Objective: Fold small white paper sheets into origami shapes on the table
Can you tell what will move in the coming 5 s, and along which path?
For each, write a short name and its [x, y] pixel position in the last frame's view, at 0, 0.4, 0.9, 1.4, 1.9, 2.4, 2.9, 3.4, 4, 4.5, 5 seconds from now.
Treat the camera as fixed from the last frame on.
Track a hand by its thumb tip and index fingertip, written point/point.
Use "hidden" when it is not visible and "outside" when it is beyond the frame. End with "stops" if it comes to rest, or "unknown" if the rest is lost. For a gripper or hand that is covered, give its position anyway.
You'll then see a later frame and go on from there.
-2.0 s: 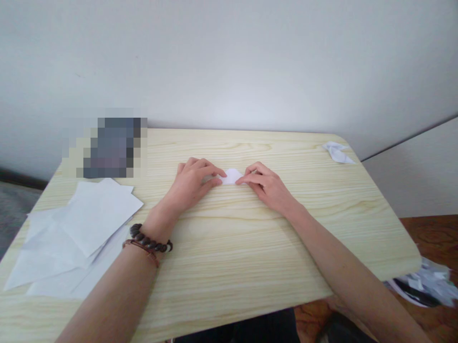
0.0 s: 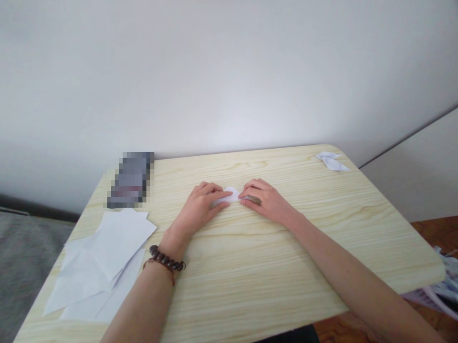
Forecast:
left hand: [228, 204]/[232, 196] [228, 201]/[233, 198] [230, 202]/[232, 202] [231, 203]/[234, 198] [234, 203]/[237, 203] [225, 199]/[229, 200] [229, 204]/[233, 199] [232, 204]/[234, 203] [227, 200]/[230, 197] [237, 220]/[238, 198] [233, 203]/[235, 197]
right hand: [243, 202]/[239, 200] [242, 203]/[238, 200] [242, 203]/[238, 202] [243, 198]/[239, 199] [242, 204]/[239, 204] [248, 201]/[245, 202] [245, 203]/[243, 204] [246, 201]/[244, 203] [249, 199]/[240, 191] [248, 199]/[244, 197] [246, 203]/[241, 203]

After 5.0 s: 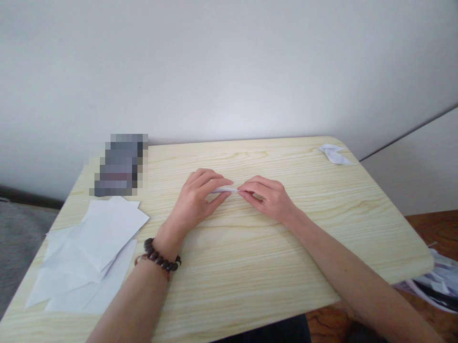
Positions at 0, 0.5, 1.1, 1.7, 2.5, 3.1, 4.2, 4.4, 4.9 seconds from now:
small folded white origami paper: [228, 189] [234, 188] [228, 193] [227, 197] [233, 192] [239, 189] stops
left hand: [230, 194]/[233, 187] [227, 190]/[229, 190] [231, 196]/[235, 192] [232, 199]/[237, 197] [233, 195]/[237, 191] [230, 192]/[238, 188] [230, 188]/[226, 186] [231, 189]/[227, 186] [228, 190]/[231, 190]

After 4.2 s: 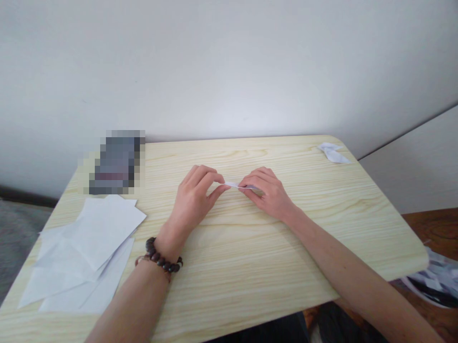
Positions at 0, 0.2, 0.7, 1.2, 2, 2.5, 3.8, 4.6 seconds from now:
small folded white origami paper: [234, 185] [235, 184] [237, 186] [241, 181] [237, 181] [234, 173] [233, 172] [232, 176]
left hand: [229, 186]/[225, 184] [229, 187]/[225, 184] [227, 189]/[230, 188] [223, 185]/[226, 185] [222, 181]/[224, 180] [218, 178]/[217, 177] [218, 178]/[217, 175] [221, 184]/[219, 171]
right hand: [242, 190]/[240, 190] [242, 189]/[242, 189] [244, 190]/[240, 190] [244, 184]/[248, 173] [243, 185]/[245, 186] [248, 178]/[251, 174] [249, 180]/[250, 181] [247, 180]/[249, 182]

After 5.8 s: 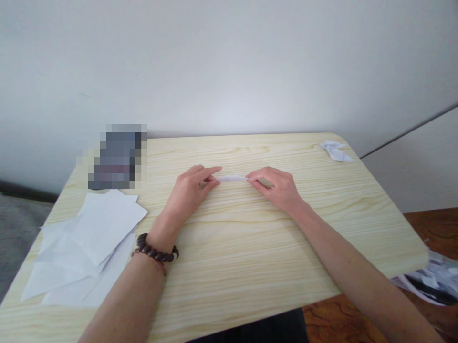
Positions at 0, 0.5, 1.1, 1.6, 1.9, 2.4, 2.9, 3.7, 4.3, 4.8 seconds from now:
small folded white origami paper: [231, 178] [229, 185] [228, 182] [231, 178] [231, 177] [227, 184] [225, 186] [220, 206] [218, 208] [216, 208]
left hand: [218, 180]/[222, 170] [224, 187]/[229, 185] [225, 186]/[222, 181] [220, 183]/[223, 177] [221, 183]/[222, 179] [229, 190]/[218, 197] [232, 190]/[227, 196] [234, 194]/[234, 198] stops
right hand: [252, 180]/[250, 185] [247, 187]/[245, 193] [248, 185]/[244, 189] [250, 180]/[246, 178] [249, 179]/[246, 178] [244, 185]/[243, 182] [243, 189]/[242, 186] [240, 197]/[241, 193] [243, 198]/[237, 199] [241, 198]/[241, 199]

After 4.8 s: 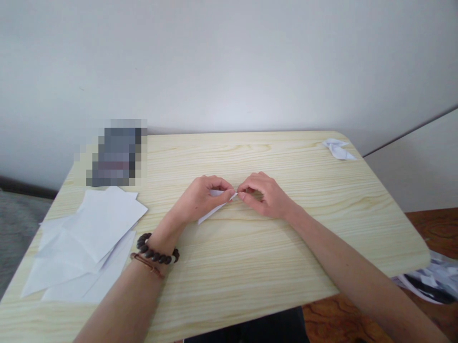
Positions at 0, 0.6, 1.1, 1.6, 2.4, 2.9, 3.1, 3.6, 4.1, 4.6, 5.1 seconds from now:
small folded white origami paper: [216, 206] [220, 197] [230, 182] [240, 179] [247, 179] [247, 182] [248, 184] [251, 186] [250, 183] [240, 177] [236, 173]
left hand: [236, 193]/[234, 197] [238, 195]/[237, 199] [236, 189]/[235, 176] [234, 184]/[230, 172] [232, 180]/[228, 179] [228, 174]/[229, 181] [231, 183]/[233, 190] [232, 190]/[233, 195] [233, 189]/[231, 193] [222, 182]/[220, 184] [222, 178]/[221, 181]
right hand: [241, 197]/[241, 197] [245, 197]/[244, 202] [253, 182]/[253, 189] [250, 181]/[251, 184] [245, 188]/[246, 182] [246, 187]/[247, 187] [246, 189]/[246, 188] [247, 190]/[251, 192] [246, 188]/[254, 193] [245, 187]/[243, 178] [248, 182]/[243, 181]

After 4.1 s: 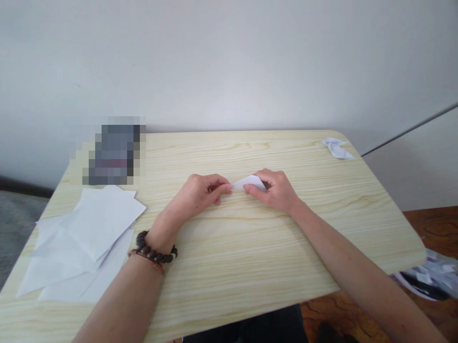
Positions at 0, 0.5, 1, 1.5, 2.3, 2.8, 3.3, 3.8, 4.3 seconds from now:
small folded white origami paper: [249, 182] [239, 175] [235, 172] [233, 174] [233, 173] [235, 181] [237, 179] [237, 179] [241, 179]
left hand: [232, 187]/[230, 192] [221, 180]/[219, 183] [221, 176]/[220, 179] [222, 180]/[221, 181] [222, 179]/[220, 183] [232, 191]/[233, 170] stops
right hand: [245, 187]/[253, 192] [244, 186]/[242, 177] [247, 181]/[242, 180] [248, 178]/[242, 178] [251, 175]/[242, 172] [249, 182]/[244, 175] [243, 189]/[240, 180] [242, 188]/[240, 189] [245, 183]/[246, 187]

